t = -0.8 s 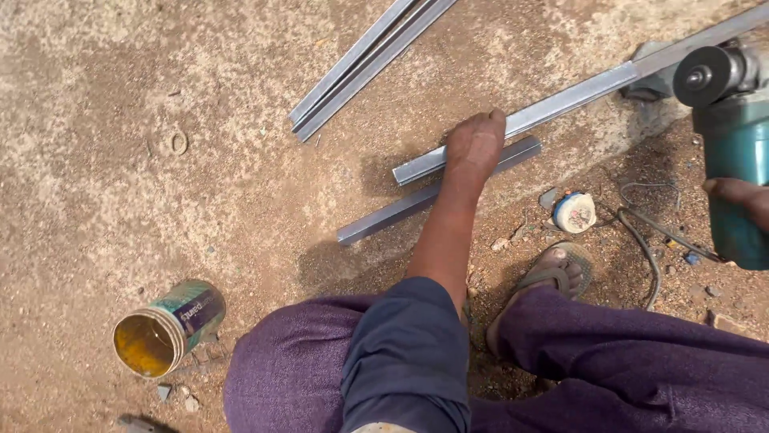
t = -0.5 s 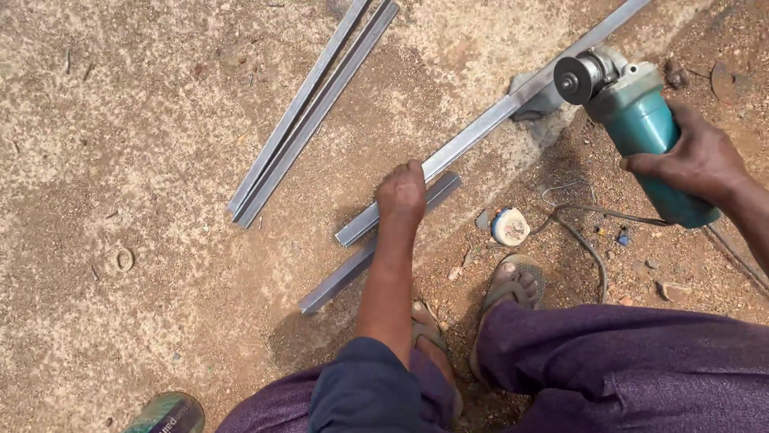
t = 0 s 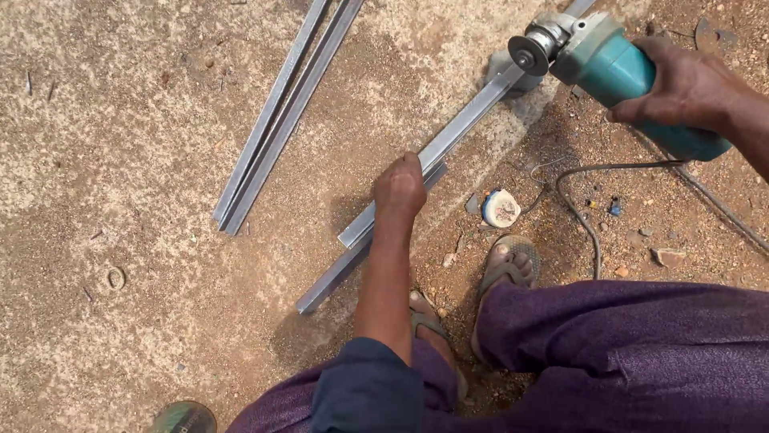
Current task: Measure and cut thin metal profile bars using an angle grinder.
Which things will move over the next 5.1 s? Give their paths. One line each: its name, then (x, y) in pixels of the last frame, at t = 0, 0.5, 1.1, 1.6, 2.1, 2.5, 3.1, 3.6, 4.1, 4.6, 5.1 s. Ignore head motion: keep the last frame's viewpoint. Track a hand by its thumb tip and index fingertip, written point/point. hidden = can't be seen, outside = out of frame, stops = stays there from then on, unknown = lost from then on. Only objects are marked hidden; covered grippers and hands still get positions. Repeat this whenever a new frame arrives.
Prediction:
teal angle grinder: (613, 75) (619, 90) (614, 97) (602, 93) (599, 87) (604, 87) (603, 87) (595, 87) (613, 98) (602, 90) (604, 79)
long metal profile bar: (574, 10) (589, 9) (578, 29) (577, 30) (582, 28) (570, 36) (569, 34) (571, 31) (464, 151) (470, 126) (471, 121)
short silver metal profile bar: (435, 152) (443, 175) (435, 165) (436, 167) (436, 167) (434, 165) (430, 161) (429, 166) (421, 168) (364, 114) (364, 114)
short dark gray metal profile bar: (358, 253) (356, 269) (382, 267) stops
left hand: (409, 181)/(410, 171) (419, 206)/(421, 196) (413, 186)/(413, 179) (414, 183)/(415, 181) (413, 186)/(415, 180) (410, 187)/(413, 177) (409, 188)/(410, 175) (408, 192)/(410, 180) (406, 192)/(406, 172) (422, 186)/(413, 168) (404, 179)/(408, 177)
right hand: (616, 125)/(639, 56) (613, 134)/(642, 69) (614, 143)/(636, 74) (609, 140)/(623, 73) (607, 133)/(620, 63) (614, 131)/(623, 63) (611, 131)/(622, 61) (606, 134)/(615, 67) (623, 140)/(632, 76) (612, 135)/(620, 70) (612, 124)/(622, 55)

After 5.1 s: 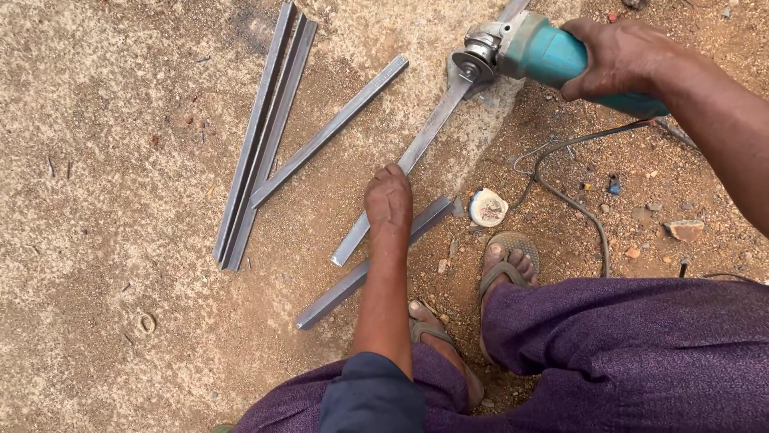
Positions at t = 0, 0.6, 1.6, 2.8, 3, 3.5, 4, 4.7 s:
teal angle grinder: (553, 58) (546, 60) (557, 65) stops
right hand: (569, 102)/(567, 30) (563, 104)/(564, 33) (572, 112)/(574, 40) (575, 117)/(570, 38) stops

